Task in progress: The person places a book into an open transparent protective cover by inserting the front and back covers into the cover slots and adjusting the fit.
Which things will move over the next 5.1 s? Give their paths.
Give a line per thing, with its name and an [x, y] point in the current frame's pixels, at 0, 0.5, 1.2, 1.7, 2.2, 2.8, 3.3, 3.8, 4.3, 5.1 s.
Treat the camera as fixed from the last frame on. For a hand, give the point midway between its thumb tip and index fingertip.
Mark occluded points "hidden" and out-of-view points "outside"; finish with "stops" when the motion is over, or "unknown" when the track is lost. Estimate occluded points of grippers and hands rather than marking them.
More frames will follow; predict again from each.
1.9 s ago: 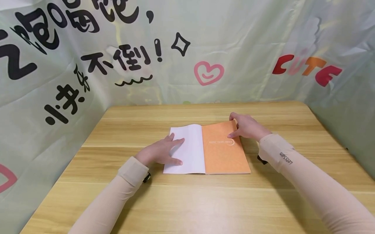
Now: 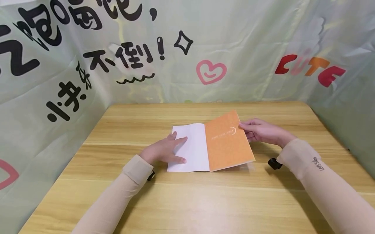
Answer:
red paperback book: [210, 146] [215, 144] [209, 143] [204, 144] [199, 145] [197, 147] [195, 148] [195, 149] [195, 149] [191, 147]
left hand: [189, 149] [195, 149] [194, 150] [190, 154] [189, 146] [191, 138] [188, 138] [188, 139] [187, 140] [180, 146]
right hand: [241, 130] [243, 126] [226, 123] [217, 123] [208, 124] [198, 129] [193, 131] [191, 132] [190, 132] [200, 127]

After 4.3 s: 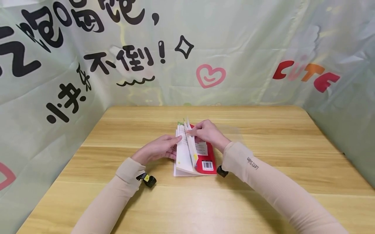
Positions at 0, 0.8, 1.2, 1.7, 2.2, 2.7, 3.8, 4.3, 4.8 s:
left hand: [187, 142] [180, 148] [172, 151] [169, 142] [207, 135] unknown
right hand: [190, 135] [200, 129] [207, 129] [213, 130] [211, 131] [216, 138] [227, 147] stops

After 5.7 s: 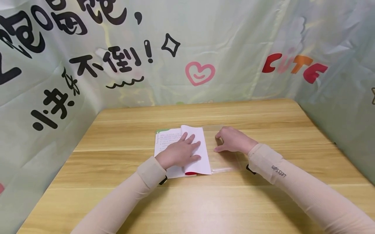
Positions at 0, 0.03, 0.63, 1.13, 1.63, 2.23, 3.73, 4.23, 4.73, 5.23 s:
red paperback book: [183, 151] [183, 152] [183, 152] [184, 150] [184, 151] [185, 152] [188, 151] [190, 151] [192, 151] [193, 150]
left hand: [204, 151] [204, 151] [206, 149] [206, 146] [194, 146] [195, 146] [202, 146] [200, 145] [198, 147] [202, 148]

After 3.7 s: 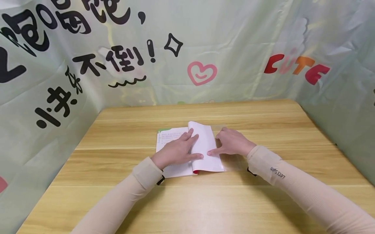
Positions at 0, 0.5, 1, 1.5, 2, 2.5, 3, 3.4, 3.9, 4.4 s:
red paperback book: [190, 150] [192, 150] [193, 150] [195, 150] [196, 149] [198, 148] [198, 148] [199, 147] [198, 147] [202, 145]
right hand: [217, 151] [218, 151] [220, 151] [218, 150] [218, 150] [219, 146] [226, 130] [230, 135] [225, 139] [230, 136]

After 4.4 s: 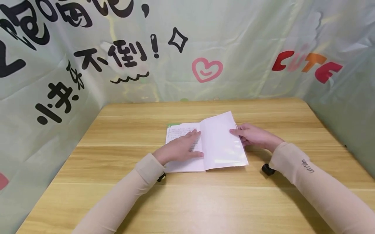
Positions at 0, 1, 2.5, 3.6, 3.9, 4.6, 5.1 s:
red paperback book: [206, 145] [216, 144] [204, 148] [204, 148] [204, 147] [203, 141] [204, 140]
transparent plastic book cover: [223, 144] [232, 141] [210, 146] [204, 148] [204, 147] [203, 141] [204, 140]
left hand: [205, 144] [192, 150] [190, 143] [192, 153] [192, 150] [191, 146] [191, 146]
right hand: [235, 136] [251, 132] [219, 133] [222, 154] [223, 157] [223, 151] [224, 157]

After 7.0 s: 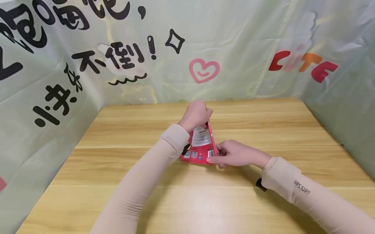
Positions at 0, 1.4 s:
red paperback book: [199, 141] [207, 147]
transparent plastic book cover: [199, 141] [207, 147]
left hand: [210, 115] [196, 126]
right hand: [217, 163] [234, 127]

